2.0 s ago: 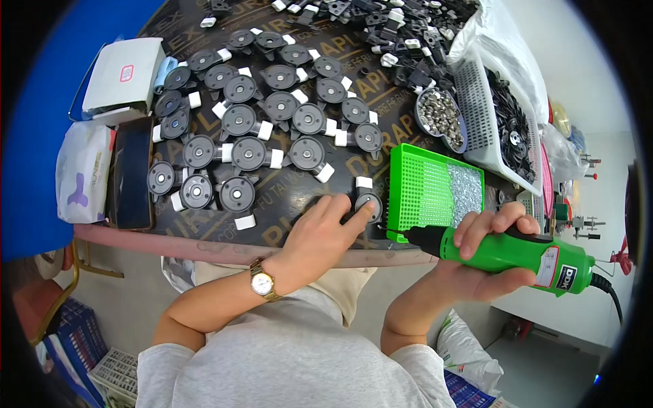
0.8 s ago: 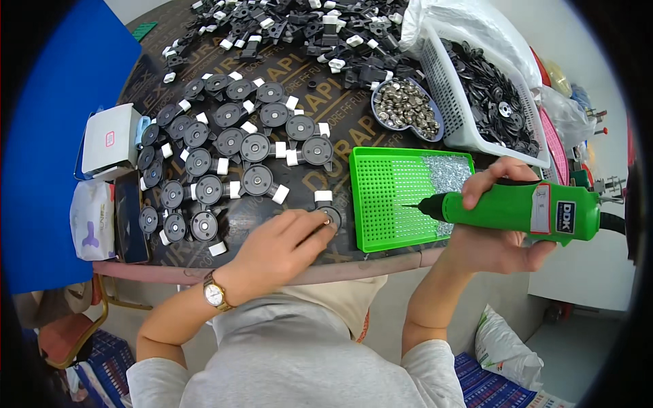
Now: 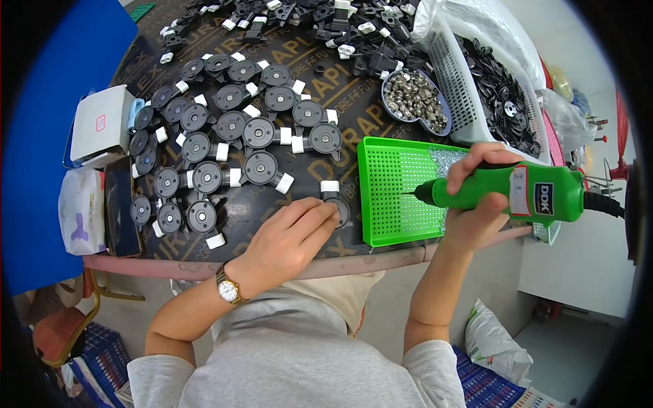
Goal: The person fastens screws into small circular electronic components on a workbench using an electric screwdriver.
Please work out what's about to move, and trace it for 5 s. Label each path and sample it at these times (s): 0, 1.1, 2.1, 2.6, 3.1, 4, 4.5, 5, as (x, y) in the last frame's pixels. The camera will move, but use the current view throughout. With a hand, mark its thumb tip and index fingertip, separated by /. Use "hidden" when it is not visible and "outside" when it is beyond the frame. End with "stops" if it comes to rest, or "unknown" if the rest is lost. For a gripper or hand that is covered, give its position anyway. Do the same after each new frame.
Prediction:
green electric screwdriver: (505, 192) (504, 210) (509, 209) (475, 255) (477, 245) (460, 262) (457, 271) (428, 258)
right hand: (509, 207)/(494, 148) (503, 200)/(501, 167) (520, 208)/(513, 164) (506, 305)/(485, 213) (503, 285)/(478, 201) (461, 325)/(454, 216) (452, 336)/(452, 225) (339, 256)/(400, 189)

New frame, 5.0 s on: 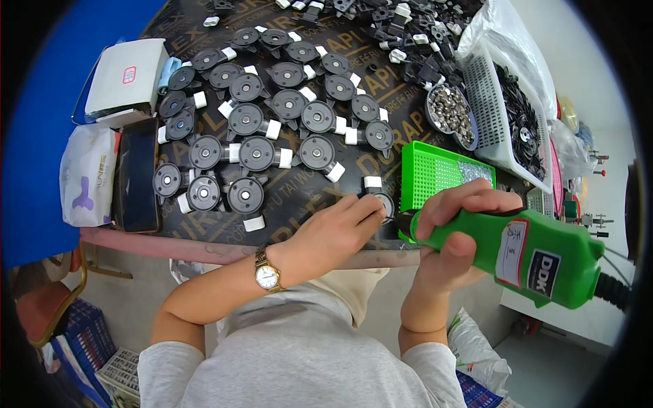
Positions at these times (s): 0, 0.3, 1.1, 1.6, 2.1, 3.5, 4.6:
green electric screwdriver: (505, 247) (510, 221) (516, 224) (506, 232) (541, 241) (528, 219) (526, 219)
round black component with white connector: (245, 195) (245, 195) (245, 195) (245, 195) (245, 195) (245, 195) (314, 219)
left hand: (366, 231)/(382, 216) (364, 233)/(383, 216) (363, 231)/(380, 214) (363, 234)/(381, 216) (372, 239)/(377, 227) (205, 280)/(211, 270) (301, 254)/(308, 217)
right hand: (453, 242)/(475, 194) (479, 226)/(483, 174) (547, 279)/(482, 184) (440, 214)/(466, 196) (549, 254)/(539, 194) (539, 227)/(525, 184) (539, 233)/(525, 184)

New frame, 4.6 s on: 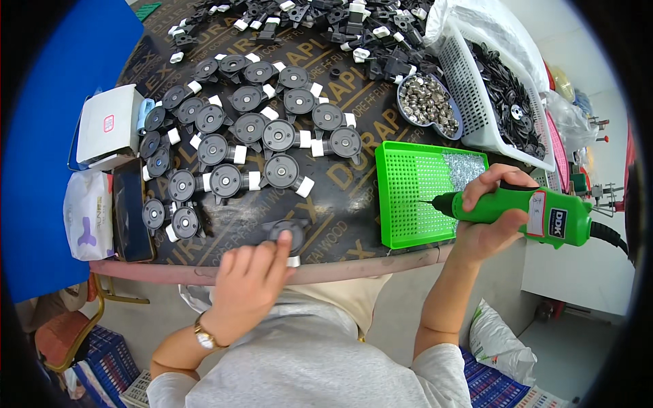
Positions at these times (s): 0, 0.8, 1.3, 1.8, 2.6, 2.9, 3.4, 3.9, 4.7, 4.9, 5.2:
green electric screwdriver: (515, 210) (479, 198) (447, 208) (436, 210) (518, 211) (516, 211) (513, 232) (458, 219) (472, 311) (478, 318) (486, 315)
round black component with white connector: (287, 237) (335, 211) (333, 213) (334, 210) (343, 210) (348, 211) (352, 209) (354, 211) (347, 214) stops
left hand: (284, 271)/(282, 235) (326, 247)/(333, 215) (323, 245)/(332, 212) (323, 246)/(332, 212) (334, 238)/(343, 213) (338, 241)/(349, 213) (339, 244)/(352, 211) (342, 245)/(352, 215) (341, 247)/(341, 227) (334, 246)/(343, 239) (327, 241)/(342, 240)
right hand: (530, 225)/(511, 169) (519, 252)/(464, 143) (359, 217)/(406, 158) (373, 224)/(387, 151) (532, 225)/(508, 172) (527, 228)/(506, 173) (554, 282)/(526, 184) (456, 302)/(428, 159) (494, 405)/(511, 291) outside/(520, 315) (506, 406)/(539, 313)

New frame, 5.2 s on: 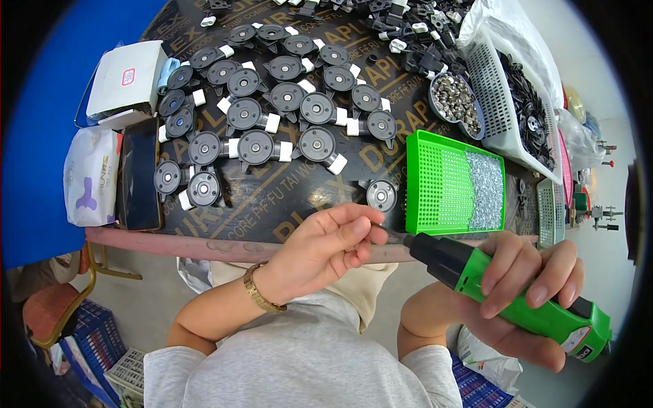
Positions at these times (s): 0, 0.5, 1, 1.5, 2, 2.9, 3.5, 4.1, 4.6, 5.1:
green electric screwdriver: (522, 296) (515, 233) (498, 209) (500, 181) (541, 225) (540, 218) (508, 259) (493, 273) (477, 264) (504, 260)
round black component with white connector: (381, 196) (382, 195) (384, 197) (387, 196) (373, 192) (358, 222) (364, 223) (364, 223) (368, 224) (363, 220)
left hand: (362, 221)/(376, 221) (374, 244)/(388, 218) (374, 248)/(390, 218) (378, 244)/(394, 212) (374, 219)/(400, 191) (365, 245)/(363, 204) (368, 245)/(363, 203) (368, 245)/(363, 205) (372, 245)/(365, 208) (368, 242)/(358, 206)
right hand: (537, 382)/(568, 292) (526, 312)/(518, 188) (466, 263)/(470, 154) (485, 183)/(482, 125) (554, 237)/(545, 186) (552, 219)/(545, 180) (519, 333)/(523, 219) (476, 349)/(508, 231) (448, 320)/(476, 217) (509, 333)/(504, 196)

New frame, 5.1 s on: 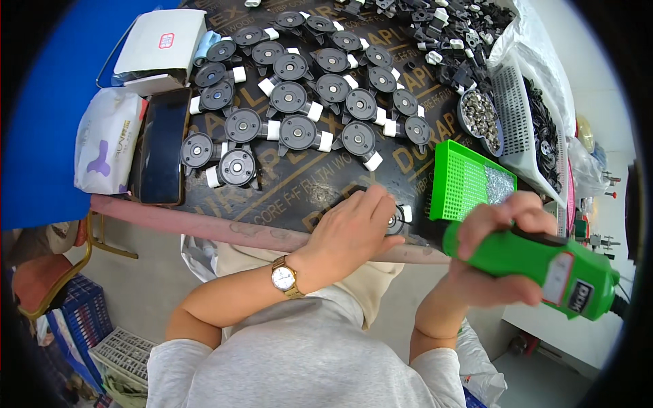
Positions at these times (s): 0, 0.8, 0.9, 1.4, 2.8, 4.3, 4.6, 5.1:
green electric screwdriver: (531, 260) (550, 266) (550, 267) (551, 265) (546, 203) (561, 230) (549, 246) (548, 246)
round black component with white connector: (358, 139) (358, 139) (358, 139) (370, 159) (397, 176) stops
left hand: (393, 241)/(389, 205) (274, 281)/(279, 256) (289, 277)/(300, 251) (349, 206)/(372, 174) (385, 216)/(396, 191) (388, 214)/(398, 191) stops
right hand: (534, 321)/(532, 207) (563, 291)/(565, 239) (563, 292)/(566, 240) (560, 292)/(561, 236) (565, 250)/(555, 168) (580, 263)/(572, 193) (561, 261)/(551, 217) (552, 254)/(542, 215)

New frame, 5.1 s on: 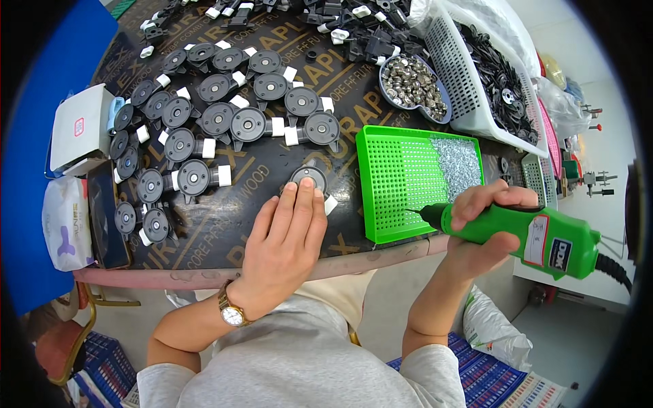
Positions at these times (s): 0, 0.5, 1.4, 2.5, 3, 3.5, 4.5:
green electric screwdriver: (515, 232) (513, 224) (446, 173) (526, 221) (521, 228) (516, 224) (423, 266)
round black component with white connector: (308, 184) (314, 181) (321, 180) (319, 183) (289, 206) (282, 215) (301, 221)
left hand: (308, 225)/(315, 198) (310, 224)/(321, 195) (315, 228)/(322, 196) (310, 229)/(321, 194) (302, 222)/(295, 218) (294, 238)/(291, 215) (312, 249)/(306, 226)
right hand: (518, 248)/(503, 187) (511, 240)/(505, 181) (462, 250)/(425, 106) (563, 283)/(540, 141) (530, 245)/(511, 181) (529, 235)/(513, 180) (438, 379)/(419, 203)

